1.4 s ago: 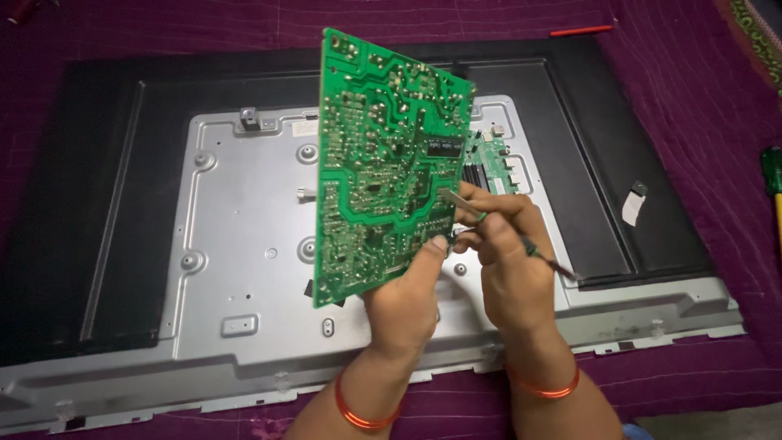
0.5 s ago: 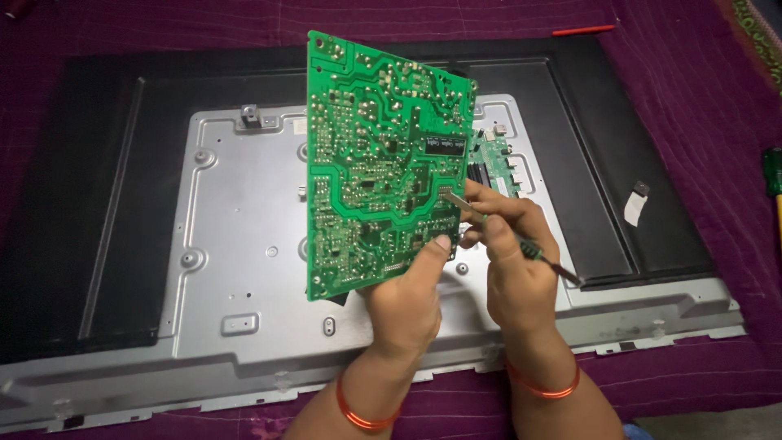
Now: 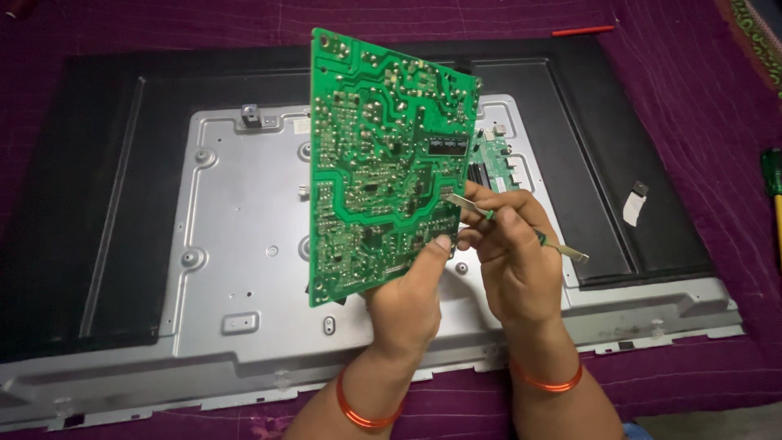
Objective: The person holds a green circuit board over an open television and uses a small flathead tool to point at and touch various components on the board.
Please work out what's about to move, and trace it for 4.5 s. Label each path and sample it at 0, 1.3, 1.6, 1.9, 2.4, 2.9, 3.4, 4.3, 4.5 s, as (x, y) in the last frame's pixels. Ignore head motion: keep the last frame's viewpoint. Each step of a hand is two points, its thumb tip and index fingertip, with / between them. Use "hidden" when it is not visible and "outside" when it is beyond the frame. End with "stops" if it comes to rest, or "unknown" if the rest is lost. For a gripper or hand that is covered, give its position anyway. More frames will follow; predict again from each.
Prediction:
left hand: (443, 242)/(438, 216) (441, 236)/(435, 211) (443, 243)/(432, 211) (444, 244)/(427, 211) (443, 239)/(425, 205) (443, 239)/(428, 207) (442, 242)/(424, 208) (445, 241)/(435, 208) (443, 241)/(444, 217)
right hand: (509, 210)/(485, 203) (508, 211)/(485, 203) (522, 208)/(495, 202) (518, 210)/(493, 201) (502, 212)/(486, 200) (514, 199)/(490, 196) (508, 207)/(485, 202) (507, 206)/(486, 200) (490, 216)/(479, 207)

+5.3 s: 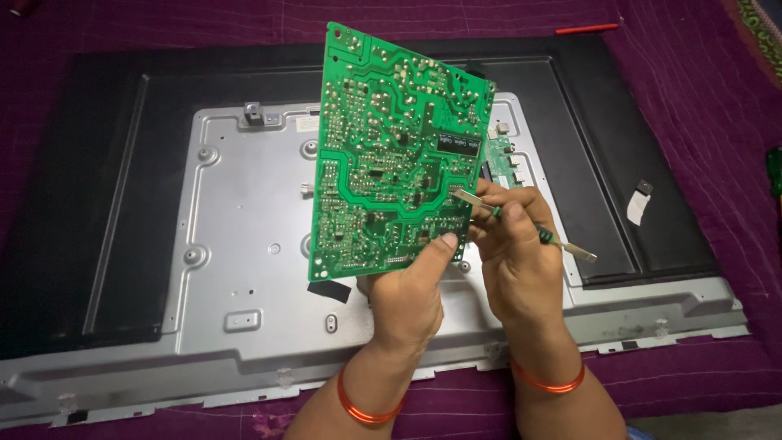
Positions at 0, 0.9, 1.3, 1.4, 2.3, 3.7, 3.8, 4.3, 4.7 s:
green-handled flat metal tool: (524, 225) (526, 224) (523, 227) (523, 228) (524, 233) (524, 234) (525, 235) (549, 230) (542, 226)
left hand: (448, 238)/(443, 212) (449, 239)/(426, 202) (448, 239)/(422, 200) (448, 239)/(425, 202) (449, 238)/(450, 215) (460, 232)/(443, 205) (459, 235)/(445, 206) (463, 241)/(449, 210) (464, 239)/(450, 208)
right hand: (517, 206)/(494, 202) (520, 204)/(495, 203) (512, 205)/(489, 205) (511, 209)/(490, 205) (507, 216)/(490, 206) (503, 218)/(487, 205) (505, 220)/(489, 206) (552, 208)/(512, 204) (537, 210)/(510, 202)

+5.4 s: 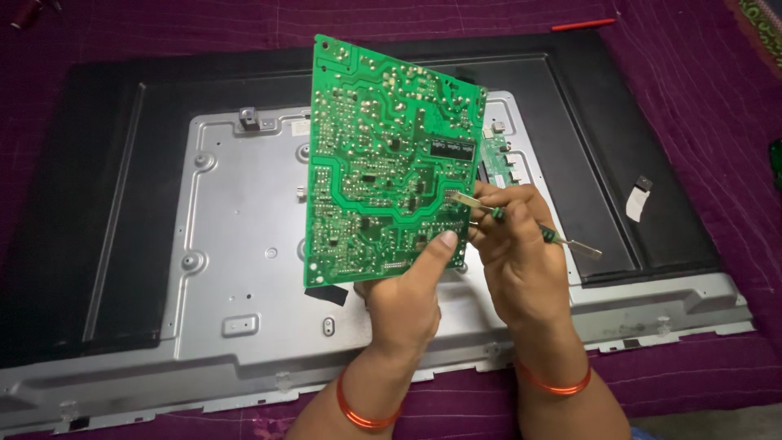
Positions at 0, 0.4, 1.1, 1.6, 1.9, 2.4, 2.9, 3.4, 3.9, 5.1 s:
large green circuit board: (392, 164) (397, 165) (392, 167) (400, 175) (388, 165) (391, 164) (392, 164) (429, 165) (447, 168) (448, 161)
green-handled flat metal tool: (525, 225) (524, 233) (523, 223) (515, 239) (521, 225) (520, 227) (540, 235) (583, 221) (596, 230) (597, 229)
left hand: (447, 235)/(435, 212) (451, 236)/(448, 214) (448, 236)/(439, 213) (451, 240)/(442, 213) (447, 236)/(439, 216) (447, 234)/(437, 212) (446, 233)/(426, 202) (453, 247)/(439, 204) (456, 249)/(449, 205) (461, 244)/(455, 203)
right hand: (522, 208)/(494, 204) (507, 213)/(487, 204) (522, 206)/(491, 206) (501, 226)/(483, 212) (521, 205)/(493, 206) (510, 207)/(485, 206) (531, 219)/(503, 202) (587, 201)/(546, 199) (600, 204)/(556, 207) (601, 202)/(559, 209)

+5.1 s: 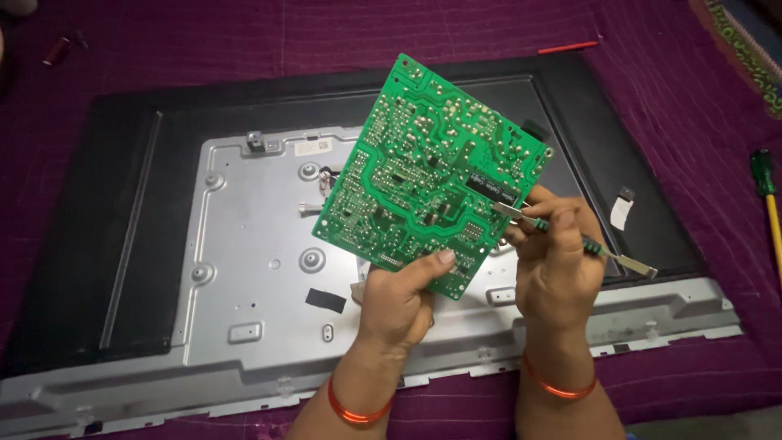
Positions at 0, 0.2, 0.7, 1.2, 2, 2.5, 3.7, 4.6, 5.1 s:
large green circuit board: (431, 178) (431, 181) (429, 182) (425, 181) (422, 182) (323, 152) (220, 173) (275, 172) (312, 192)
green-handled flat metal tool: (571, 237) (569, 239) (563, 240) (557, 235) (561, 236) (552, 224) (449, 291) stops
left hand: (446, 255)/(440, 217) (446, 257)/(438, 219) (444, 256)/(437, 223) (442, 254)/(432, 218) (437, 255)/(424, 214) (354, 199)/(340, 169) (265, 171)/(260, 168) (316, 177)/(300, 169) (349, 252)/(336, 220)
right hand: (570, 212)/(534, 220) (572, 210)/(534, 220) (570, 211)/(533, 214) (552, 211)/(529, 213) (578, 209)/(534, 214) (527, 246)/(520, 236) outside outside (453, 323)/(443, 301)

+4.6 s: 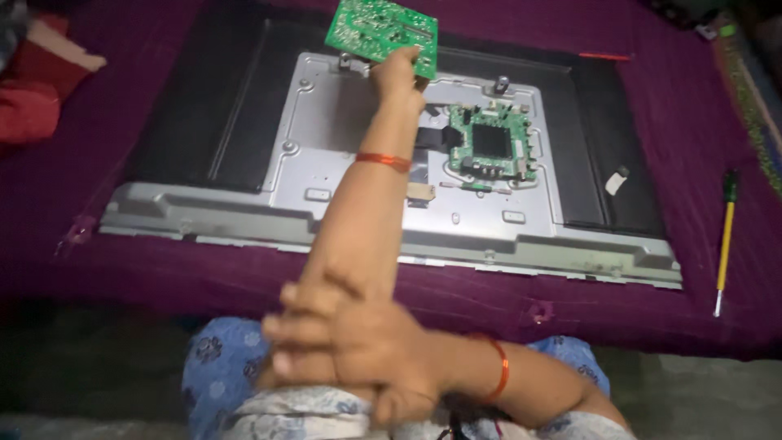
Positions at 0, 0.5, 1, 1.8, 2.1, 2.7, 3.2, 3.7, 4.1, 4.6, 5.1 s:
large green circuit board: (384, 35) (427, 40) (431, 61) (448, 68) (447, 64) (448, 56) (448, 58) (457, 60) (464, 71) (464, 82) (489, 58)
green-handled flat metal tool: (478, 188) (478, 188) (485, 179) (557, 107) (555, 115) (566, 125) (550, 119) (570, 120) (548, 116) (538, 121) (560, 110)
left hand: (415, 47)/(401, 40) (441, 94)/(433, 72) (442, 111)/(438, 90) (452, 116)/(451, 101) (454, 107)/(448, 86) (456, 111)/(450, 78) (455, 113)/(447, 79) (458, 115)/(453, 79) (462, 122)/(461, 85) (457, 119)/(459, 103) (449, 99)/(476, 102)
right hand: (374, 411)/(277, 361) (501, 169)/(498, 151) (488, 166)/(499, 155) (543, 75)/(547, 68) (550, 78)/(551, 66) (564, 79)/(558, 70) (540, 75)/(544, 62) (564, 72)/(564, 63) (555, 78)/(539, 72) (545, 84)/(529, 83) (574, 77)/(552, 72)

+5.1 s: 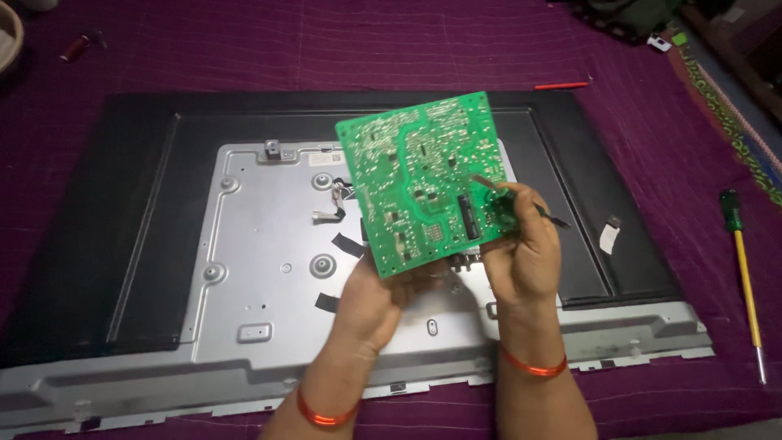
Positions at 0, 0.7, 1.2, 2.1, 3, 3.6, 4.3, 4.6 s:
large green circuit board: (426, 182) (366, 209) (341, 213) (330, 199) (334, 204) (330, 203) stops
green-handled flat metal tool: (519, 200) (475, 228) (455, 249) (478, 256) (477, 253) (479, 253) (474, 248) (472, 246)
left hand: (388, 236)/(422, 228) (424, 267)/(411, 238) (408, 269)/(398, 245) (382, 263)/(358, 224) (387, 265)/(362, 222) (384, 266)/(353, 221) stops
right hand: (532, 195)/(504, 191) (482, 225)/(459, 220) (456, 244)/(431, 240) (445, 257)/(447, 241) (444, 250)/(441, 243) (446, 251)/(443, 243) (443, 248)/(436, 238) (442, 247)/(433, 235)

